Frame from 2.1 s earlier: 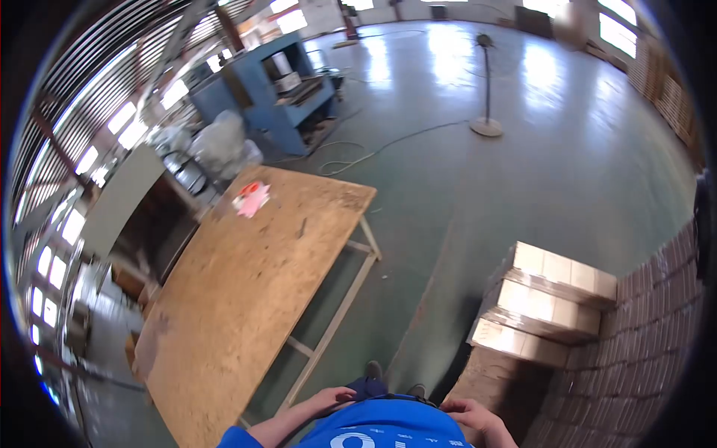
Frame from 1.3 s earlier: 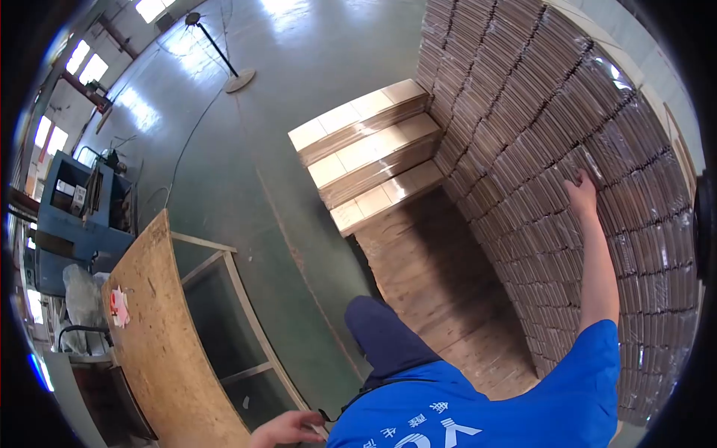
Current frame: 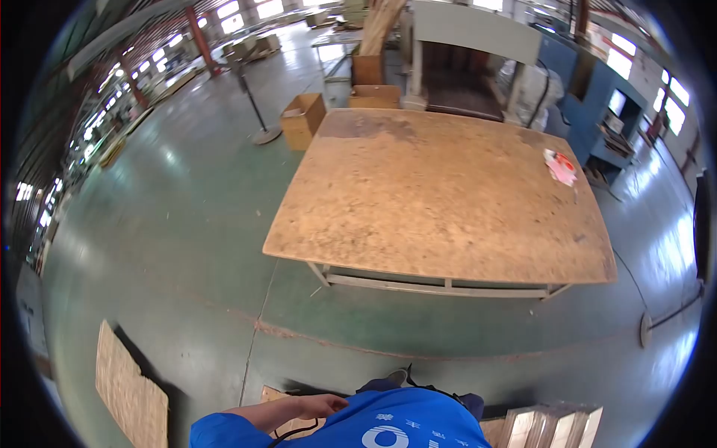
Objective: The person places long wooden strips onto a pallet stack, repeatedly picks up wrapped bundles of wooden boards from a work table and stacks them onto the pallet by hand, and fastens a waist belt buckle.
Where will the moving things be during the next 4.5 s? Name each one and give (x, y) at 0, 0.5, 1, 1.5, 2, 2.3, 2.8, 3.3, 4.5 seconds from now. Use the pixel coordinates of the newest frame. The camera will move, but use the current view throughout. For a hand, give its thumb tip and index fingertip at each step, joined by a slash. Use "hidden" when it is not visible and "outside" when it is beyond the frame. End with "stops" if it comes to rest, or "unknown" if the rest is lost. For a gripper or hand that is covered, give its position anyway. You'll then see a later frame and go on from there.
left hand: (345, 421)/(355, 416) (357, 376)/(365, 377) (385, 310)/(384, 314) (394, 259)/(397, 256) (379, 247)/(381, 240) (390, 239)/(389, 234) (409, 230)/(408, 225) (411, 238)/(412, 233) (415, 262)/(418, 257)
right hand: (453, 410)/(446, 407) (476, 366)/(470, 367) (513, 307)/(514, 315) (452, 255)/(448, 254) (417, 252)/(417, 251) (427, 252)/(425, 248) (429, 246)/(431, 250) (442, 246)/(442, 251) (431, 254)/(438, 257)

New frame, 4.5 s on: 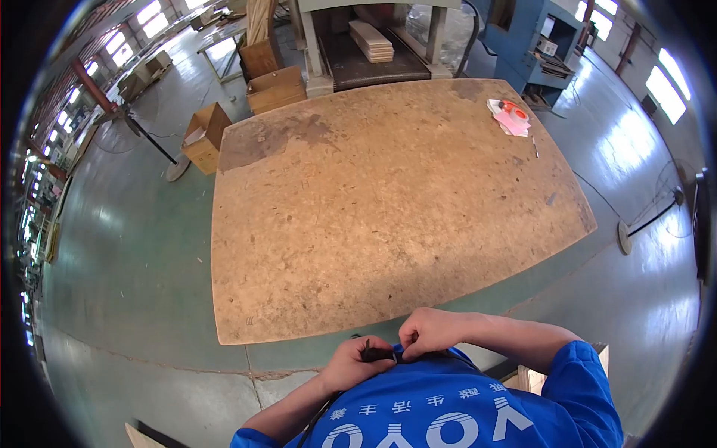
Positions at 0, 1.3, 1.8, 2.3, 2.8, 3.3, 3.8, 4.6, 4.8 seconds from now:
left hand: (389, 363)/(390, 354) (387, 365)/(385, 357) (380, 370)/(379, 366) (373, 363)/(379, 358) (369, 362)/(371, 358) (364, 360)/(366, 356) (363, 370)/(360, 370) (345, 378)/(342, 369) (347, 370)/(351, 360)
right hand: (407, 358)/(415, 353) (394, 360)/(402, 359) (392, 365)/(402, 361) (387, 363)/(394, 355) (377, 362)/(382, 358) (371, 362)/(378, 358) (381, 364)/(382, 360) (380, 367)/(380, 359) (388, 355)/(388, 346)

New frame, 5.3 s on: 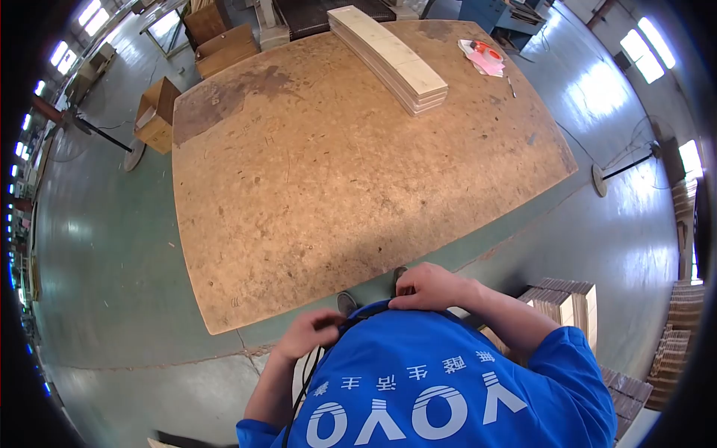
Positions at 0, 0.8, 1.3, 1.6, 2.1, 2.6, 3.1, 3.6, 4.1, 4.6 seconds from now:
plastic-wrapped bundle of wooden boards: (390, 57) (390, 57) (399, 40) (404, 51) (404, 132) (411, 145) (432, 136) (437, 124) (464, 111) (503, 42)
left hand: (336, 325)/(342, 318) (327, 329)/(330, 334) (365, 299)/(364, 302) (357, 168)/(352, 170) (402, 212)/(397, 199) (411, 225)/(396, 206) (441, 186)/(442, 165) (375, 157)/(383, 165) (415, 129)/(429, 124) (466, 127)/(475, 87)
right hand: (392, 303)/(404, 299) (424, 256)/(431, 257) (430, 78)/(435, 80) (426, 105)/(430, 106) (446, 247)/(441, 244) (445, 257)/(477, 225) (448, 243)/(475, 201) (461, 229)/(479, 187) (504, 235)/(525, 192) (484, 177)/(519, 125)

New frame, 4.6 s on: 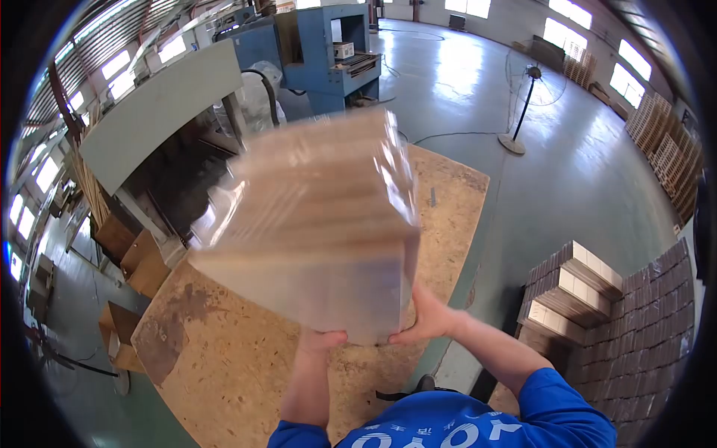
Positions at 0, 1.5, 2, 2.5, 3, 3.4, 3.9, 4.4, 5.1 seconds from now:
plastic-wrapped bundle of wooden boards: (325, 230) (606, 295) (581, 294) (580, 296) (582, 300) (577, 309) (568, 307) stops
left hand: (348, 339)/(334, 287) (584, 260)/(574, 260) (569, 254)/(557, 253) (576, 257)/(569, 261) (572, 251)/(573, 261) (567, 242)/(562, 245) (594, 251)/(589, 249) (568, 270)/(563, 275) (526, 390)/(521, 386)
right hand: (396, 340)/(400, 264) (626, 308)/(619, 296) (603, 294)/(595, 292) (601, 293)/(595, 294) (607, 295)/(600, 294) (601, 300)/(593, 296) (593, 292)/(586, 288) (592, 289)/(587, 290) (572, 312)/(568, 314)

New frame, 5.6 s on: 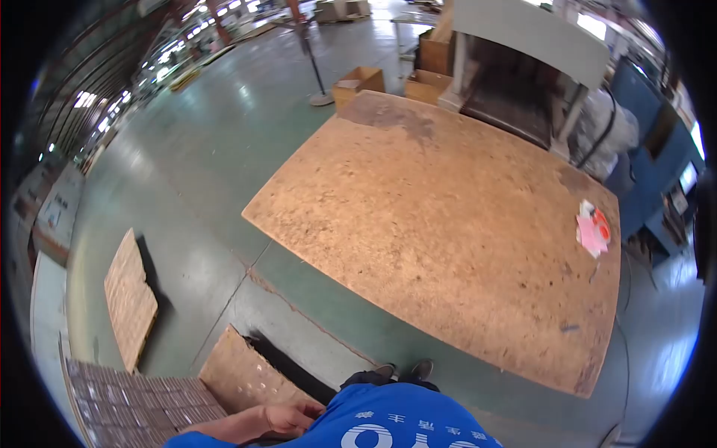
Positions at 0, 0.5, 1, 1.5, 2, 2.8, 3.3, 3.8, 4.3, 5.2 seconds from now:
left hand: (322, 424)/(332, 420) (365, 334)/(364, 335) (292, 287)/(300, 277) (305, 262)/(313, 254) (284, 216)/(287, 215) (290, 213)/(290, 213) (281, 188)/(286, 184) (284, 216)/(290, 217) (288, 220)/(289, 219) (289, 220)/(289, 220)
right hand: (451, 414)/(450, 415) (434, 353)/(432, 360) (332, 298)/(332, 303) (327, 260)/(329, 259) (287, 218)/(294, 219) (288, 216)/(294, 211) (292, 222)/(300, 215) (289, 222)/(297, 216) (286, 224)/(295, 217) (293, 223)/(297, 221)

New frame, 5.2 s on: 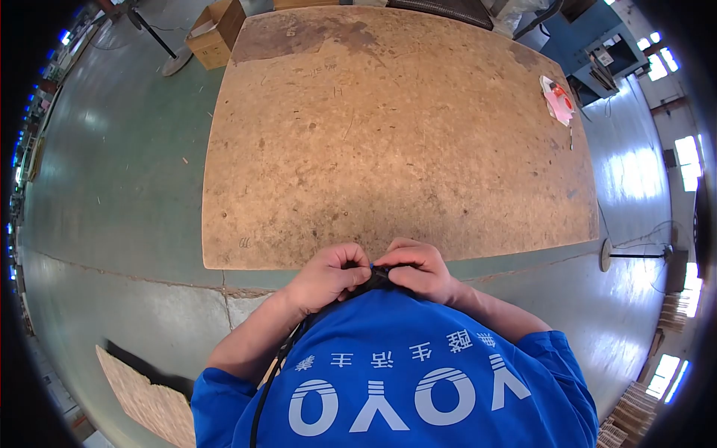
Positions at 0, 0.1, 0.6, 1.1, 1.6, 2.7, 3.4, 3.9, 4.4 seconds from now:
left hand: (369, 274)/(366, 274) (367, 274)/(364, 273) (335, 295)/(336, 288) (333, 293)/(334, 290) (352, 302)/(355, 293) (339, 293)/(345, 277) (362, 291)/(363, 283) (364, 297)/(367, 292) (377, 290)/(373, 291)
right hand: (388, 279)/(381, 268) (384, 279)/(378, 268) (380, 278)/(373, 268) (369, 289)/(363, 280) (372, 295)/(374, 291) (374, 279)/(380, 273) (375, 293)/(383, 289) (377, 297)/(379, 287) (391, 296)/(385, 280)

